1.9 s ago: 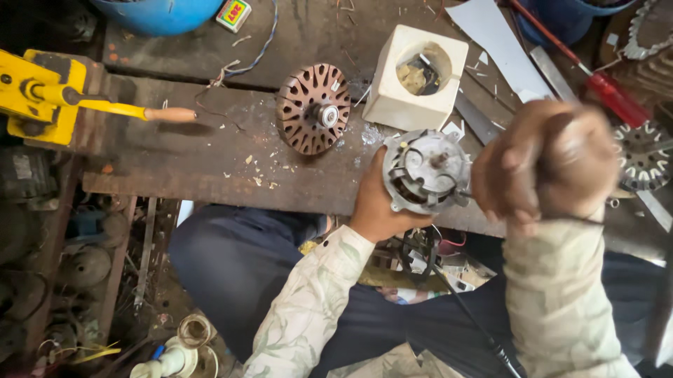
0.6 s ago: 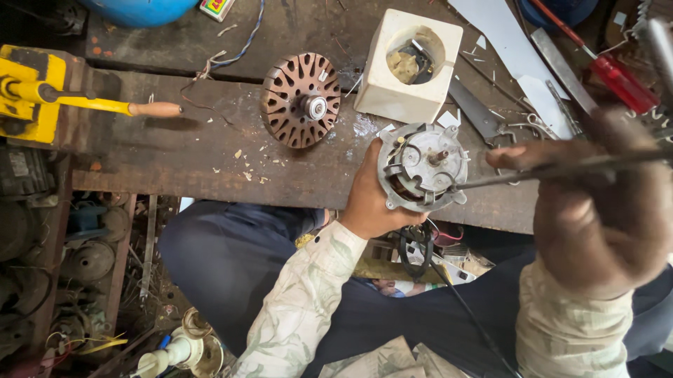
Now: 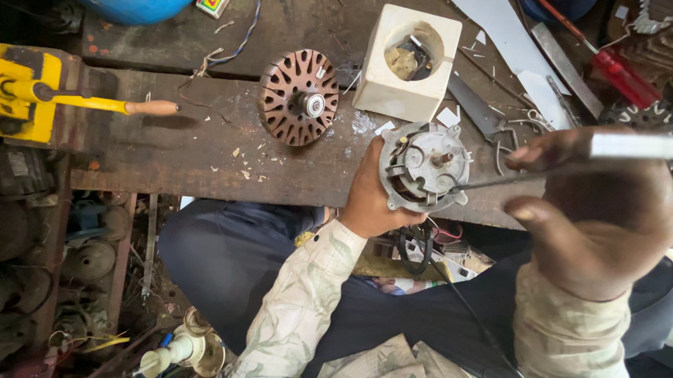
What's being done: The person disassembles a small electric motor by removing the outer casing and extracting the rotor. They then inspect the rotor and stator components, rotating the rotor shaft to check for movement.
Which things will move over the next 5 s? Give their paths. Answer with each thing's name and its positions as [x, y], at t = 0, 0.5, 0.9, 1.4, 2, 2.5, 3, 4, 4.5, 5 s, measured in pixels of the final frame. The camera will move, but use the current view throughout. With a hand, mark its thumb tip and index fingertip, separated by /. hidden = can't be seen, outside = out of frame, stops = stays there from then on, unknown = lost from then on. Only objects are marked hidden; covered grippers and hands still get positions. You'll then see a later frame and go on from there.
T-handle socket wrench: [563, 172] [573, 169] [574, 162] [564, 176] [569, 186] [596, 205] [487, 102] [511, 119] stops
grey metal motor housing with rotor: [425, 166] [425, 166] [424, 166] [424, 167] [426, 168] [424, 165] [422, 165] [410, 159] stops
motor stator with copper windings and wires: [408, 191] [408, 191] [407, 190] [407, 191] [408, 192] [406, 189] [402, 189] [394, 185] stops
right hand: [519, 208]/[578, 148] [529, 199]/[593, 147] [563, 193]/[618, 131] [565, 195]/[600, 141] [548, 186]/[584, 156] [575, 163]/[589, 138] [498, 120]/[502, 100] [445, 189]/[459, 176] [441, 191]/[461, 179] [419, 211]/[442, 205]

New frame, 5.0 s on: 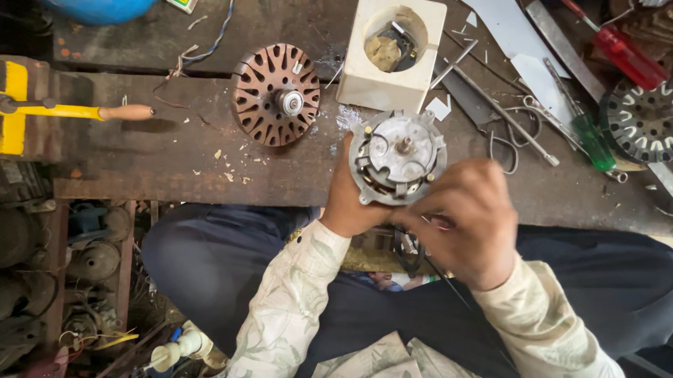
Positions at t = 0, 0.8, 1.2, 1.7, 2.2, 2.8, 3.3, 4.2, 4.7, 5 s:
grey metal motor housing with rotor: [397, 156] [409, 159] [401, 160] [402, 162] [420, 163] [420, 166] [418, 161] stops
motor stator with copper windings and wires: [379, 183] [390, 185] [382, 185] [382, 186] [396, 185] stops
left hand: [413, 202]/[375, 132] [414, 211]/[381, 128] [409, 212]/[379, 125] [406, 213]/[377, 128] [423, 205]/[389, 127] [427, 210]/[390, 128] [418, 210]/[389, 129] stops
right hand: [403, 207]/[425, 200] [427, 194]/[452, 133] [425, 201]/[449, 140] [432, 184]/[448, 145] [387, 210]/[445, 121] [406, 230]/[457, 123] [443, 204]/[470, 177] [443, 194]/[462, 167] [444, 190]/[461, 172] [442, 186]/[460, 171]

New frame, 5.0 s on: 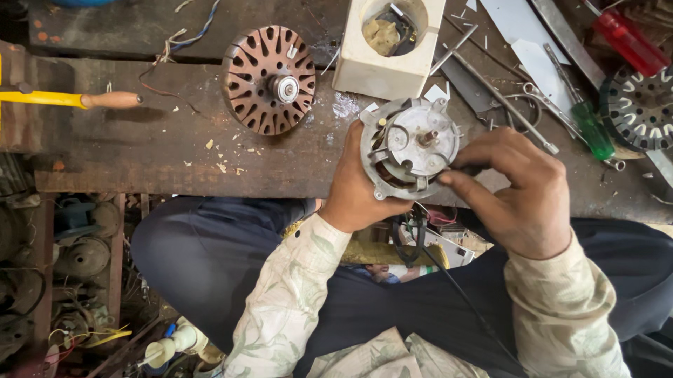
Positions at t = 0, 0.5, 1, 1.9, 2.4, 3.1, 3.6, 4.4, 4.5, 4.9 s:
grey metal motor housing with rotor: [411, 147] [411, 146] [411, 145] [409, 145] [404, 138] [454, 192] [406, 139] [404, 152] stops
motor stator with copper windings and wires: [392, 174] [391, 175] [392, 174] [392, 174] [389, 170] [419, 191] [391, 170] hidden hidden hidden
left hand: [417, 199]/[381, 116] [419, 198]/[382, 117] [418, 198]/[380, 119] [419, 196]/[379, 119] [418, 192]/[375, 118] [437, 226]/[428, 147] [420, 195]/[373, 117] [368, 167]/[364, 113] [359, 162]/[367, 129] [366, 163]/[362, 146]
right hand: [442, 175]/[460, 158] [445, 182]/[465, 161] [447, 172]/[463, 155] [443, 172]/[470, 146] [449, 169]/[469, 129] [550, 153]/[557, 140] [414, 186]/[461, 115] [407, 210]/[449, 121] stops

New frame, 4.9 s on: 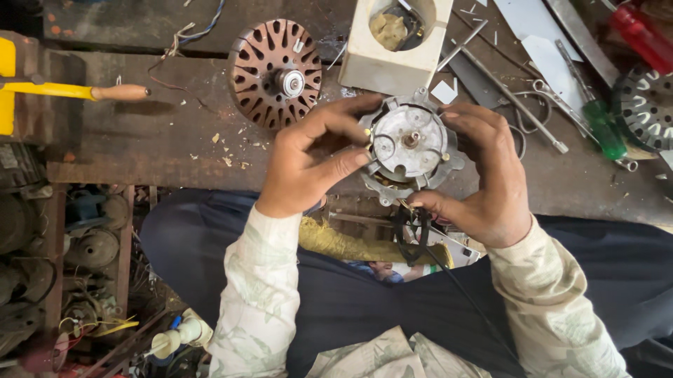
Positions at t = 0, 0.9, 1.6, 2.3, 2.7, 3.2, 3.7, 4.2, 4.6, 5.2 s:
grey metal motor housing with rotor: [408, 146] [399, 145] [399, 152] [418, 145] [440, 127] [452, 130] [491, 146] [619, 140] outside outside
motor stator with copper windings and wires: hidden [385, 175] [381, 181] [396, 176] [415, 156] [417, 156] [413, 156] [423, 147] [473, 120] [503, 76]
left hand: [367, 156]/[363, 138] [350, 136]/[361, 104] [353, 136]/[379, 110] [364, 146]/[386, 101] [427, 204]/[388, 102] [434, 197]/[400, 109] [435, 197]/[399, 118] [433, 183]/[394, 110] [486, 164]/[436, 87] [510, 110]/[463, 48]
right hand: [409, 205]/[453, 115] [409, 207]/[448, 118] [431, 187]/[454, 141] [395, 224]/[453, 103] [406, 174]/[473, 84] [414, 175]/[482, 89] [443, 197]/[546, 107] [599, 211]/outside [642, 206]/outside outside

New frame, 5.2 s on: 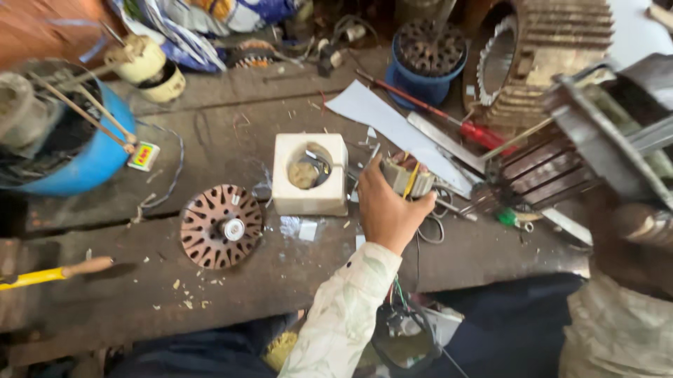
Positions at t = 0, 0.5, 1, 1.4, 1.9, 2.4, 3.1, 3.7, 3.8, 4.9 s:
grey metal motor housing with rotor: [594, 142] [639, 146] [606, 205] [572, 236] [561, 250] [537, 255] [530, 259] [527, 252] [526, 251] [510, 239]
motor stator with copper windings and wires: [407, 176] [413, 180] [439, 187] stops
left hand: [431, 193]/[380, 156] [436, 198]/[381, 164] [439, 291]/[392, 256] [449, 309]/[425, 281] [443, 320]/[415, 282] [392, 316]/[418, 302] [374, 324]/[413, 305] [394, 339]/[424, 311] [394, 339]/[423, 311] [391, 329]/[420, 305]
right hand: [598, 220]/[626, 113] outside outside/[638, 131] [657, 338]/[602, 148] [641, 374]/[625, 141] outside/[618, 138] outside/[598, 144] [649, 367]/[570, 123] [642, 357]/[566, 123] [637, 353]/[544, 123]

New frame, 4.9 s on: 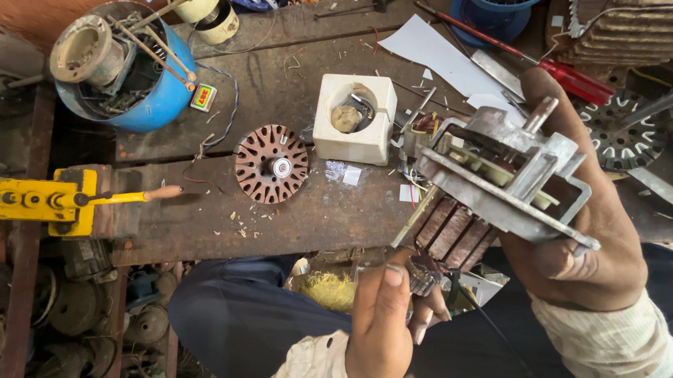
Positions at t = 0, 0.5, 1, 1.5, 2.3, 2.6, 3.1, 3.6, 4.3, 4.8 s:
grey metal motor housing with rotor: [497, 189] [494, 187] [487, 186] [489, 184] [483, 178] [489, 185] [492, 187] [471, 196] [351, 214] [284, 258]
left hand: [390, 272]/[423, 258] [400, 267]/[439, 286] [399, 264]/[436, 290] [400, 263]/[436, 294] [394, 260]/[437, 277] [396, 262]/[437, 291] [401, 267]/[437, 294] [327, 205]/[385, 196] [329, 282]/[353, 185] unknown
right hand: [544, 257]/[535, 73] [540, 255]/[538, 68] [540, 247]/[526, 70] [532, 245]/[522, 74] [523, 229]/[518, 89] [532, 248]/[525, 84] [540, 246]/[526, 87] [520, 244]/[498, 98] [400, 261]/[416, 144] [374, 285]/[394, 254]

